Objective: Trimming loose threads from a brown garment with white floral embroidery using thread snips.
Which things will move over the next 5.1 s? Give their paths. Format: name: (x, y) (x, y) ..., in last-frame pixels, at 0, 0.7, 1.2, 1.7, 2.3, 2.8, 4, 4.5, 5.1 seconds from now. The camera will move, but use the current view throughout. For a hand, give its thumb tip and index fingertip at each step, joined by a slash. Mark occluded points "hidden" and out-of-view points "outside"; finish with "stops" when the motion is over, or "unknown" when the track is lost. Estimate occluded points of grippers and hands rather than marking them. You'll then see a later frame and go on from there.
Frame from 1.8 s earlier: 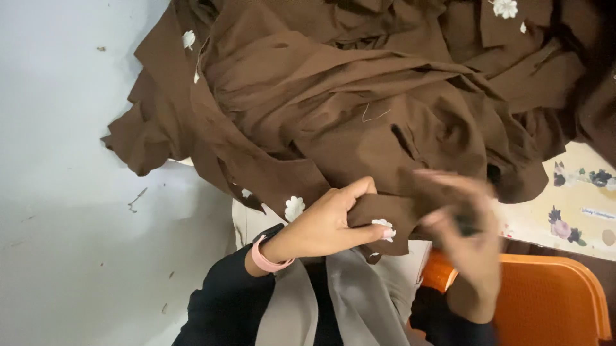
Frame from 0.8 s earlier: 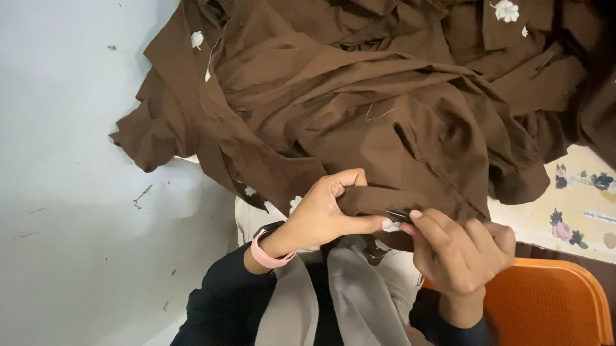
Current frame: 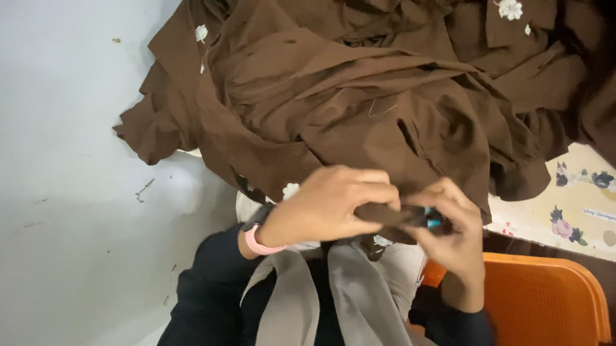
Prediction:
black and teal thread snips: (430, 218) (508, 196) (443, 217) (440, 220) (415, 199) (405, 204) (436, 208) (432, 214) (454, 256)
left hand: (381, 221)/(388, 214) (316, 176)/(329, 143) (332, 193)/(338, 195) (385, 211)/(332, 197) (369, 192)/(336, 208) (370, 197)/(327, 205) (372, 212)/(357, 190) (365, 206)/(354, 179) (366, 198)/(367, 158)
right hand: (399, 219)/(405, 203) (481, 182)/(488, 189) (397, 215)/(419, 177) (434, 208)/(415, 204) (414, 201)/(427, 192) (406, 205)/(415, 197) (422, 194)/(414, 198) (424, 195)/(417, 199) (432, 243)/(419, 242)

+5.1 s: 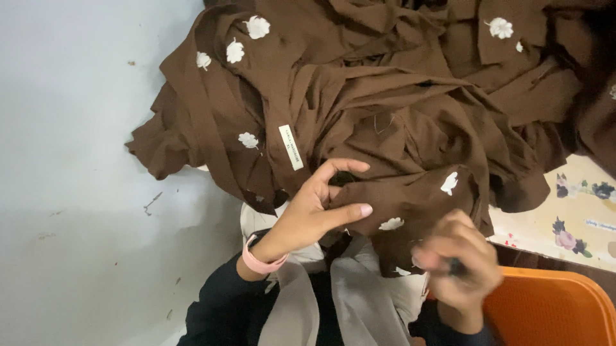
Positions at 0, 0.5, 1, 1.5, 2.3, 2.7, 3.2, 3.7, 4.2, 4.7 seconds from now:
brown garment with white flowers: (349, 144) (349, 143) (347, 144) (347, 142) (346, 142) (352, 148) (354, 151) (355, 142) (336, 129) (384, 121)
black and teal thread snips: (454, 266) (425, 224) (436, 229) (431, 227) (460, 226) (524, 204) (504, 175) (439, 219) (462, 189) (600, 122)
left hand: (367, 210)/(367, 171) (373, 219)/(375, 178) (374, 221)/(390, 195) (377, 214)/(392, 190) (377, 195)/(383, 197) (342, 213)/(328, 184) (356, 204)/(357, 144) (360, 181)/(350, 134) (243, 104)/(251, 78) (288, 13)/outside
right hand: (433, 254)/(419, 252) (400, 211)/(401, 194) (402, 206)/(399, 205) (393, 223)/(400, 210) (430, 227)/(440, 198) (487, 180)/(491, 182) (474, 149)/(478, 159) (409, 198)/(411, 197) (473, 197)/(465, 177) (596, 122)/(589, 151)

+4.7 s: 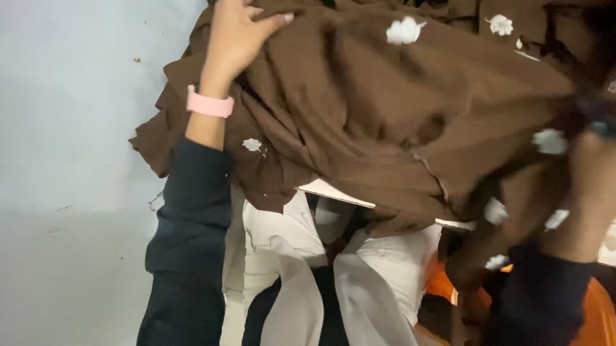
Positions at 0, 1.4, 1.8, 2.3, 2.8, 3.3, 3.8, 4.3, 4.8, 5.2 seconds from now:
brown garment with white flowers: (385, 120) (354, 134) (355, 135) (356, 139) (353, 138) (355, 140) (359, 141) (355, 139) stops
black and teal thread snips: (599, 120) (428, 198) (401, 219) (357, 211) (390, 183) (382, 185) (364, 224) (383, 198) (371, 192) (370, 194)
left hand: (290, 13)/outside (362, 186)/(352, 181) (334, 177)/(327, 187) (340, 185)/(332, 188) (345, 226)/(327, 225) (343, 199)/(337, 174) (349, 186)/(326, 148) (349, 184)/(326, 147) (346, 183)/(324, 146) (343, 180)/(322, 145)
right hand: (594, 121)/(588, 149) (404, 198)/(420, 189) (384, 222)/(401, 205) (351, 208)/(365, 203) (400, 182)/(404, 180) (392, 186)/(390, 182) (376, 207)/(366, 192) (386, 201)/(390, 187) (379, 193)/(380, 186) (375, 196)/(379, 184)

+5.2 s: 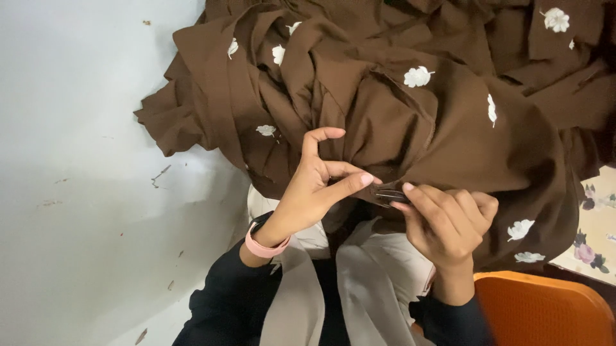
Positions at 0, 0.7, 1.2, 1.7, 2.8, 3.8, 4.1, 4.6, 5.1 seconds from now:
black and teal thread snips: (394, 196) (390, 193) (428, 205) (406, 194) (408, 199) (400, 230) (430, 266) (390, 249) (416, 262)
left hand: (366, 179)/(344, 136) (363, 177)/(350, 137) (369, 205)/(363, 161) (367, 200)/(373, 178) (369, 200)/(373, 149) (369, 197)/(373, 156) (356, 183)/(369, 175) (370, 221)/(368, 243) (375, 209)/(378, 219)
right hand: (399, 200)/(405, 186) (400, 196)/(401, 186) (428, 196)/(412, 193) (411, 193)/(424, 186) (408, 199)/(425, 191) (392, 208)/(391, 207) (407, 256)/(401, 240) (408, 212)/(404, 232) (397, 236)/(413, 217)

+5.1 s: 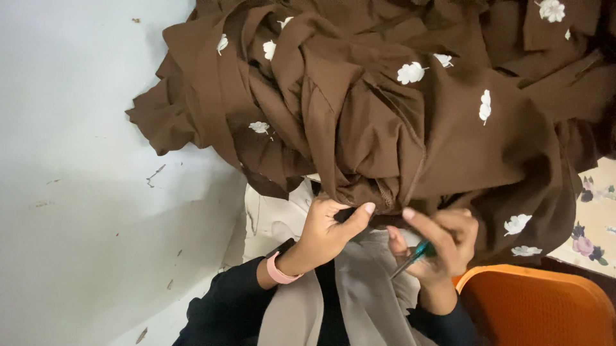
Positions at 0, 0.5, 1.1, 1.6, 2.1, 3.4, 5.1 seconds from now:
brown garment with white flowers: (373, 132) (374, 131) (373, 131) (373, 132) (374, 131) (374, 133) (416, 158)
black and teal thread snips: (412, 258) (380, 265) (404, 233) (408, 209) (407, 214) (410, 233) hidden
left hand: (371, 205)/(374, 215) (390, 221)/(400, 221) (385, 232)/(393, 239) (385, 235)/(385, 247) (382, 226)/(387, 241) (384, 230)/(386, 244) (338, 121)/(307, 60)
right hand: (393, 231)/(408, 212) (391, 234)/(383, 229) (428, 235)/(418, 222) (439, 211)/(424, 205) (434, 215)/(422, 209) (415, 230)/(419, 218) unknown

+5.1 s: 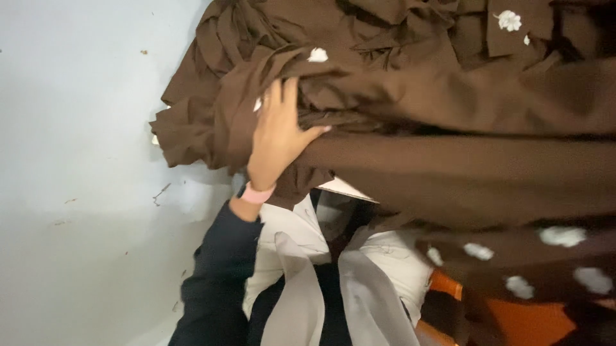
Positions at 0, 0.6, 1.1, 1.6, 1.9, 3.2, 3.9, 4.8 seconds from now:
brown garment with white flowers: (404, 159) (388, 167) (400, 156) (383, 175) (377, 183) (372, 177) (365, 178) (387, 178)
black and teal thread snips: hidden (495, 155) (516, 143) (544, 126) (474, 137) (399, 175) (353, 164) (565, 176)
left hand: (330, 129)/(298, 77) (301, 122)/(291, 107) (268, 95)/(252, 117) (251, 162)/(230, 140) (262, 127)/(236, 95) (319, 127)/(316, 132) (333, 180)/(326, 181) (290, 116)/(290, 121)

